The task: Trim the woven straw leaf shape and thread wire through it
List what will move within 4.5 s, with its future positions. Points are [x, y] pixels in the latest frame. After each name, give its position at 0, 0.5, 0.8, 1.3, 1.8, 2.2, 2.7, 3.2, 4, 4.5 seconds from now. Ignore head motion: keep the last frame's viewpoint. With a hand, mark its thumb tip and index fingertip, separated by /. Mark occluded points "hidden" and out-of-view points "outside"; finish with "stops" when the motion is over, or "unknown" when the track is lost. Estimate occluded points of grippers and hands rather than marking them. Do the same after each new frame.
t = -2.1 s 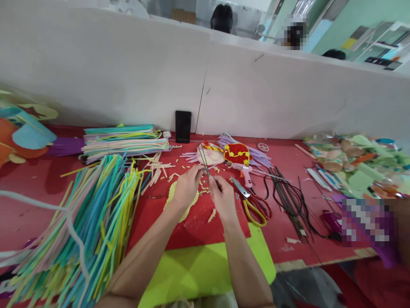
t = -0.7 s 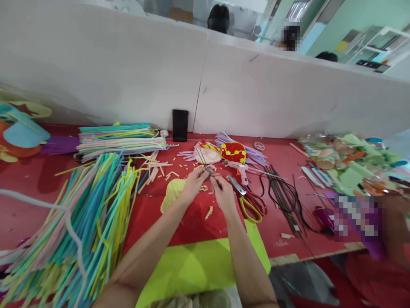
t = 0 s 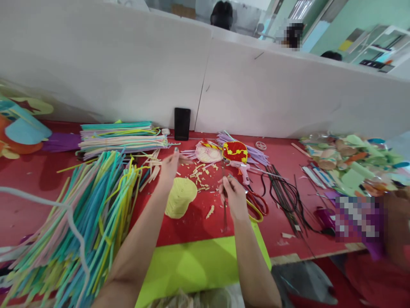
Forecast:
thin dark green wire: [225, 198] [220, 165] [218, 155] [218, 155] [217, 162] [219, 158] [217, 157] [219, 156] [229, 161] [199, 185]
thin dark green wire: [225, 198] [220, 165] [218, 155] [218, 155] [217, 162] [219, 158] [217, 157] [219, 156] [229, 161] [199, 185]
left hand: [177, 151]/[183, 157] [216, 175]/[214, 181] [212, 169]/[210, 172] [206, 170]/[210, 172] [193, 166]/[192, 171] [205, 173]/[208, 177] [208, 174]/[206, 173] [206, 177]/[206, 176] [193, 163]/[197, 163] [174, 190]/[169, 189]
right hand: [225, 180]/[221, 185] [225, 158]/[223, 162] [217, 153]/[217, 158] [216, 154]/[215, 159] [223, 152]/[223, 157] [223, 152]/[223, 155] [214, 161]/[214, 163] [216, 159]/[215, 162] [231, 155]/[229, 159] [197, 174]/[198, 178]

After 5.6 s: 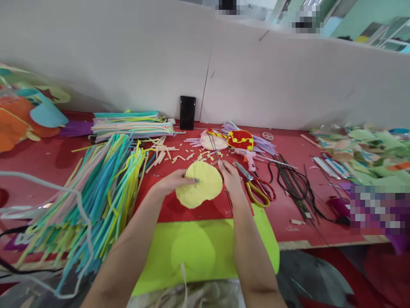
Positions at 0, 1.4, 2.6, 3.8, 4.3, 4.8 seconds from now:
yellow woven leaf shape: [200, 184] [185, 160] [178, 151] [158, 110] [157, 109] [158, 103]
thin dark green wire: [222, 178] [231, 159] [217, 176] [204, 190] [205, 189] [207, 189]
thin dark green wire: [222, 178] [231, 159] [217, 176] [204, 190] [205, 189] [207, 189]
left hand: [197, 182]/[200, 179] [183, 159]/[184, 153] [178, 151]/[179, 146] [162, 117]/[162, 114] [162, 118]/[163, 115] [176, 122]/[175, 116]
right hand: [220, 161]/[214, 166] [220, 167]/[221, 166] [218, 167]/[212, 167] [197, 176]/[193, 186] [198, 176]/[194, 185] [202, 176]/[198, 184]

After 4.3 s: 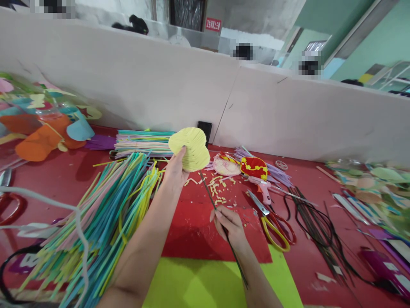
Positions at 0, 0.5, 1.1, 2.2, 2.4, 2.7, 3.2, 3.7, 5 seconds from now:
yellow woven leaf shape: [190, 148] [194, 146] [199, 197] [197, 197] [196, 196] [192, 197] [193, 197] [194, 197] [195, 194]
thin dark green wire: [224, 229] [226, 228] [229, 286] [215, 279] [214, 279] [213, 278] [214, 279] [219, 284] [222, 279]
thin dark green wire: [224, 229] [227, 229] [231, 291] [216, 281] [214, 281] [213, 279] [214, 280] [218, 285] [222, 280]
left hand: [185, 147]/[186, 144] [199, 153]/[198, 147] [203, 203]/[203, 196] [202, 202]/[207, 201] [201, 201]/[206, 200] [199, 201]/[204, 199] [200, 203]/[204, 201] [203, 206]/[205, 201] [203, 207]/[206, 202]
right hand: [217, 212]/[211, 221] [221, 212]/[215, 221] [224, 258]/[218, 271] [212, 254]/[205, 267] [211, 255]/[206, 269] [209, 256]/[204, 270] [210, 256]/[205, 271] [211, 254]/[208, 269] [216, 252]/[213, 268]

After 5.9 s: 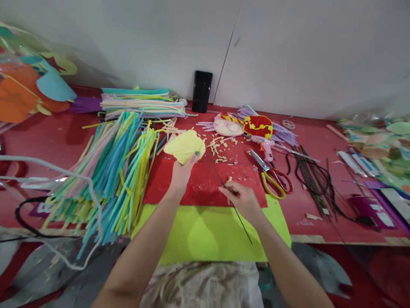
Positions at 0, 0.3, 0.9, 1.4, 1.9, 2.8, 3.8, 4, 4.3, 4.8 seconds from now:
yellow woven leaf shape: [184, 145] [180, 144] [192, 124] [207, 101] [207, 120] [206, 117] [206, 111] [206, 114] [208, 108] [217, 123]
thin dark green wire: [234, 208] [241, 176] [245, 183] [252, 199] [225, 180] [226, 186] [229, 179] stops
thin dark green wire: [234, 208] [240, 176] [222, 188] stops
left hand: [197, 155]/[196, 151] [195, 154]/[194, 151] [210, 149]/[207, 137] [218, 121]/[216, 113] [214, 123]/[213, 119] [216, 125]/[214, 121] [216, 125]/[216, 119] [216, 125]/[216, 121] [217, 124]/[217, 118] [222, 129]/[223, 127]
right hand: [221, 189]/[224, 194] [236, 170]/[230, 169] [245, 164]/[243, 153] [238, 149]/[231, 148] [222, 153]/[215, 161] [218, 156]/[213, 166] [218, 160]/[215, 161] [219, 160]/[215, 162] [219, 159]/[214, 165] [222, 156]/[217, 163]

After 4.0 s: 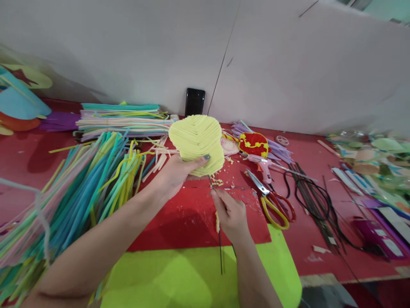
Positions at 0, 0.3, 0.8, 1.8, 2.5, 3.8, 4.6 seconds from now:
yellow woven leaf shape: [197, 144] [199, 139] [211, 156] [201, 137] [200, 140] [200, 148] [190, 140]
thin dark green wire: [227, 222] [226, 225] [227, 225] [226, 224] [228, 223] [231, 219] [216, 220]
left hand: [210, 160]/[210, 150] [211, 161]/[211, 148] [218, 166]/[218, 158] [210, 158]/[208, 146] [210, 167]/[209, 153] [206, 171]/[208, 158] [198, 162]/[198, 151]
right hand: [215, 197]/[210, 197] [214, 196]/[208, 201] [218, 193]/[212, 200] [217, 195]/[208, 201] [216, 197]/[211, 199] [216, 194]/[211, 204] [215, 176]/[206, 189]

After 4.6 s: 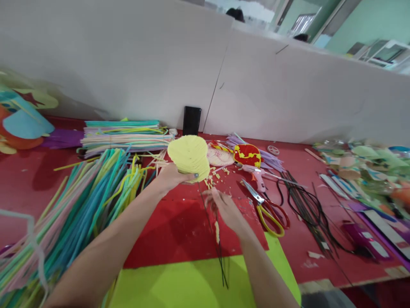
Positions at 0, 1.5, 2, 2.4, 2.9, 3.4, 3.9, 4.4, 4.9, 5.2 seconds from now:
yellow woven leaf shape: [190, 157] [193, 170] [193, 173] [193, 167] [189, 156] [188, 159] [188, 160] [190, 157] stops
thin dark green wire: [216, 231] [200, 226] [200, 226] [200, 226] [206, 231] [219, 227] [222, 231] [223, 232] [219, 231] [218, 232]
left hand: [198, 177]/[197, 166] [197, 184]/[199, 178] [197, 188]/[198, 180] [199, 183]/[199, 172] [199, 174]/[197, 162] [193, 169]/[194, 163] [194, 173]/[194, 164] [195, 168]/[196, 164] [198, 170]/[198, 163] [197, 171]/[197, 162]
right hand: [213, 189]/[206, 201] [198, 127]/[200, 124] unknown

